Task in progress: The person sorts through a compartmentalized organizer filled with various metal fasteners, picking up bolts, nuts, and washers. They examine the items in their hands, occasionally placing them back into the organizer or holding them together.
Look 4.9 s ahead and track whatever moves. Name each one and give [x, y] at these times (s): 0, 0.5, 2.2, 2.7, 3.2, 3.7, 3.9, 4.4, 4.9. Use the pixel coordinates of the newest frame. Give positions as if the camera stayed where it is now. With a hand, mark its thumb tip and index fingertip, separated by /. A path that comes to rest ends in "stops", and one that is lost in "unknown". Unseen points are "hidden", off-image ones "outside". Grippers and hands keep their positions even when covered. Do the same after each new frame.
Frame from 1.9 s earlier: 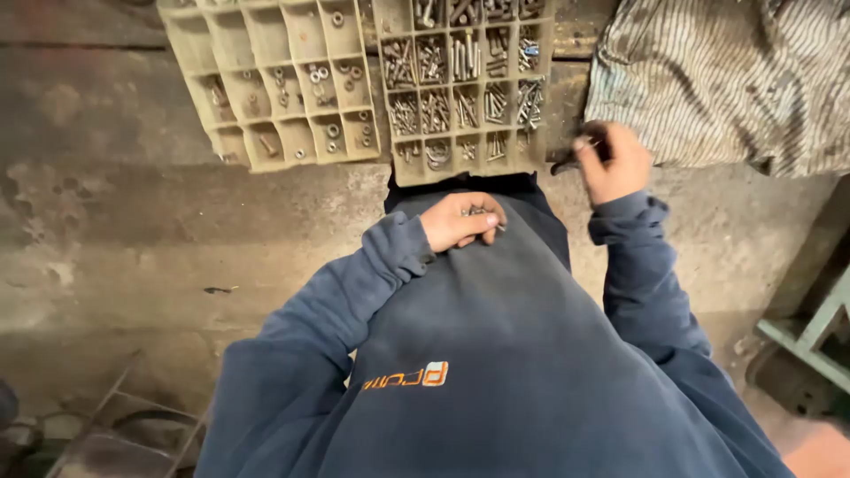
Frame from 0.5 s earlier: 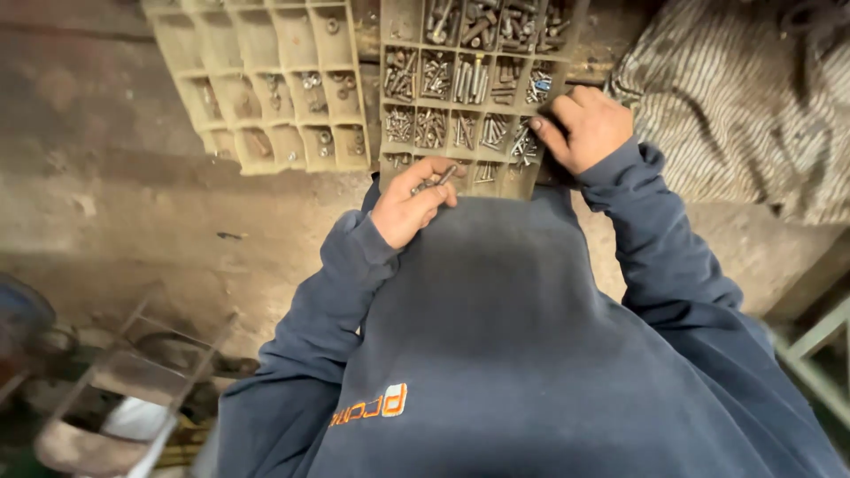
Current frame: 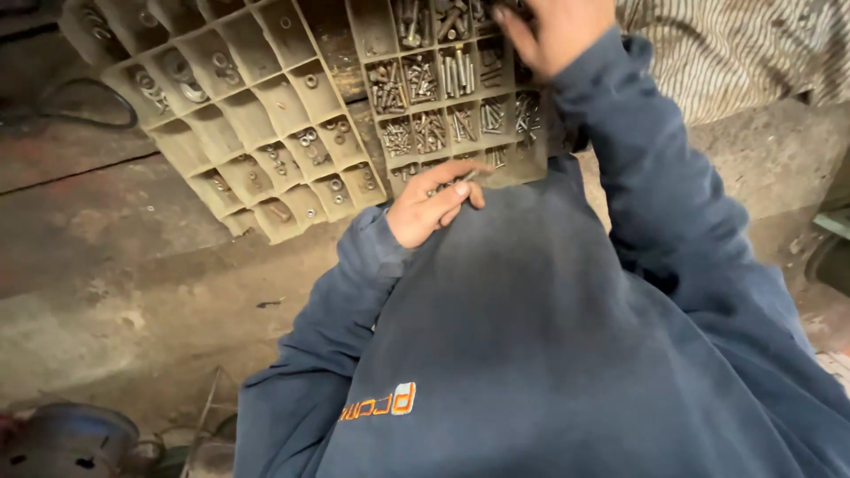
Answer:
bunch of steel bolts: [452, 183] [449, 174] [451, 170] [436, 164] [390, 174] [386, 167] [388, 173] [406, 186] [410, 186]
left hand: [464, 184]/[485, 167] [467, 178]/[463, 159] [469, 173]/[472, 140] [452, 164]/[455, 139] [405, 166]/[407, 147] [387, 161]/[398, 151] [379, 166]/[398, 166] [400, 170]/[421, 180] [406, 168]/[424, 182]

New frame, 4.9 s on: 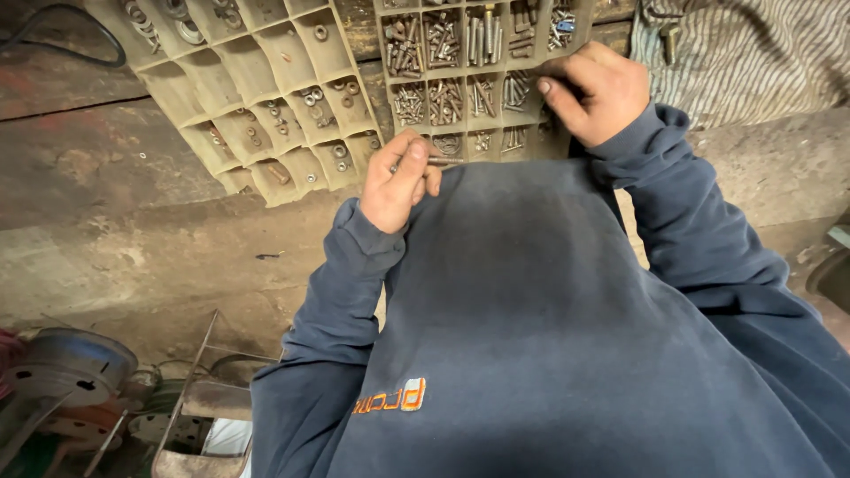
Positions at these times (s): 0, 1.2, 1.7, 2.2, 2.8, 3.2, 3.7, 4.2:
bunch of steel bolts: [421, 162] [427, 149] [436, 141] [428, 145] [493, 200] [496, 182] [526, 113] [500, 112]
short threaded hex bolt: hidden hidden hidden hidden [552, 202] [565, 159] hidden hidden
left hand: [419, 142]/[437, 159] [431, 138]/[444, 138] [439, 132]/[452, 135] [435, 142]/[448, 125] [527, 219]/[534, 199] [528, 183]/[529, 157] [552, 124]/[549, 120] [524, 114]/[525, 112]

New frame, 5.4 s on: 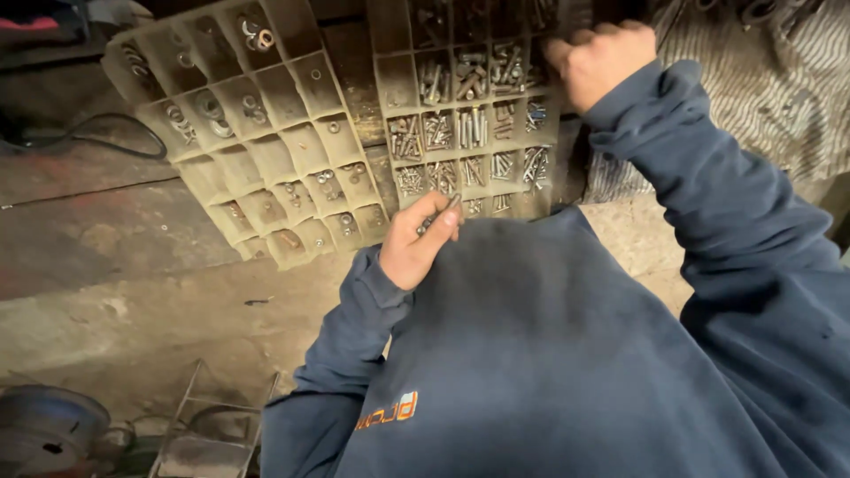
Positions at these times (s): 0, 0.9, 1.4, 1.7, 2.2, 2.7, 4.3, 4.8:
bunch of steel bolts: [436, 216] [458, 235] [459, 244] [448, 234] [447, 239] [457, 264] [454, 294] [448, 289]
dull hex bolt: hidden [492, 218] [491, 226] [479, 216] [477, 219] [484, 233] hidden hidden
left hand: [452, 214]/[454, 228] [477, 239]/[482, 217] [478, 247]/[480, 235] [466, 236]/[474, 228] [466, 238]/[473, 224] [472, 261]/[466, 241] [469, 296]/[475, 270] [465, 290]/[471, 265]
right hand: [565, 67]/[567, 62] [509, 205]/[508, 215] [511, 212]/[513, 224] [498, 203]/[492, 216] [486, 224]/[488, 205] [490, 236]/[490, 218] unknown

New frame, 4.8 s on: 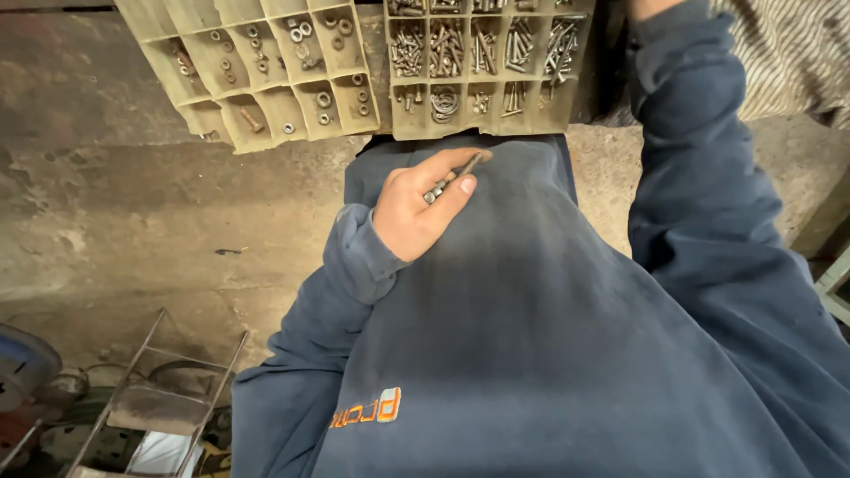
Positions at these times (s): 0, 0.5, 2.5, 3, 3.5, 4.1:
bunch of steel bolts: [449, 181] [471, 168] [434, 155] [419, 142] [393, 156] [376, 268]
clear safety glasses: hidden hidden [266, 61] [287, 68] stops
left hand: [471, 181]/[480, 155] [492, 172]/[503, 148] [454, 155]/[462, 141] [438, 140]/[447, 133] [416, 153]/[424, 132] [378, 261]/[393, 254]

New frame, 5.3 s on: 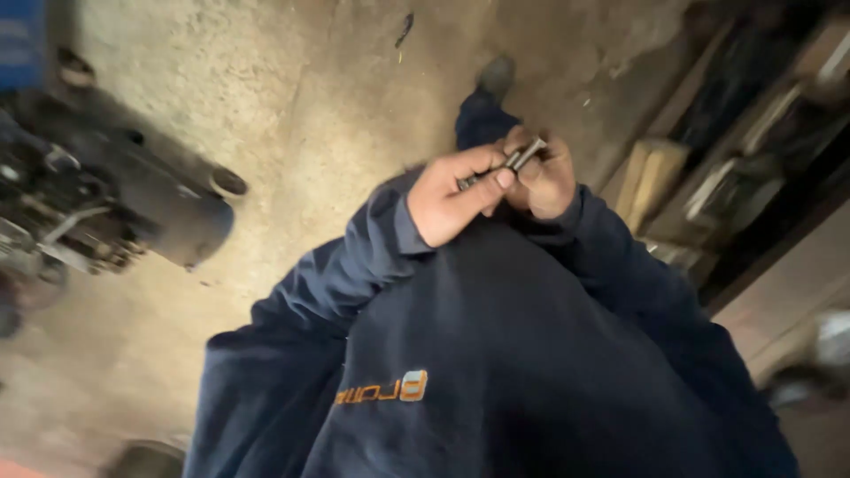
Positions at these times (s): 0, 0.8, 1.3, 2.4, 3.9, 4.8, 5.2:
bunch of steel bolts: [487, 173] outside outside hidden [237, 142] [384, 454] outside
long steel hex bolt: [529, 153] outside hidden hidden [186, 138] [364, 473] outside
right hand: [529, 169]/[512, 153] outside unknown

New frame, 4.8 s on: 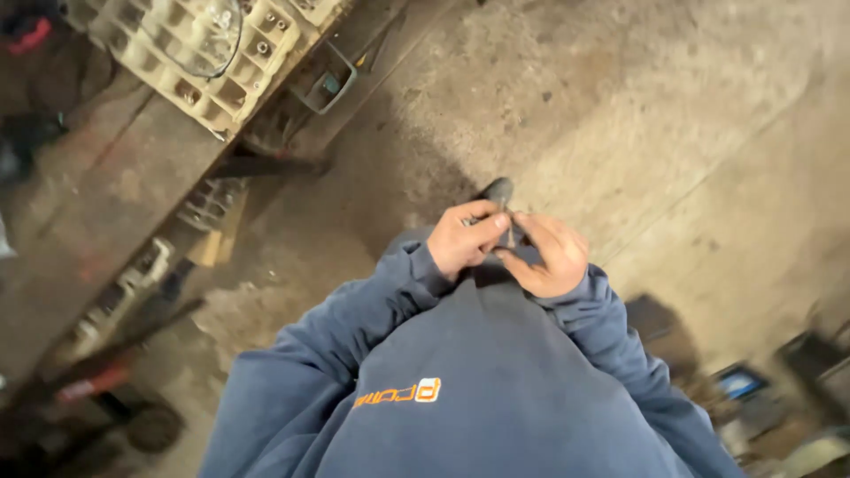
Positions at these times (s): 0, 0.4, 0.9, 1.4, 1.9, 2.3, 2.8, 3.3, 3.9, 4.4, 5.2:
bunch of steel bolts: [483, 216] [456, 62] outside outside outside outside outside outside outside outside outside
long steel hex bolt: [511, 232] [490, 28] outside outside outside outside outside outside outside outside outside
left hand: [504, 224]/[511, 232] [472, 45]/[484, 57] outside outside outside outside outside outside outside outside outside
right hand: [510, 253]/[519, 226] [498, 34]/[493, 7] outside outside outside outside outside outside outside outside outside

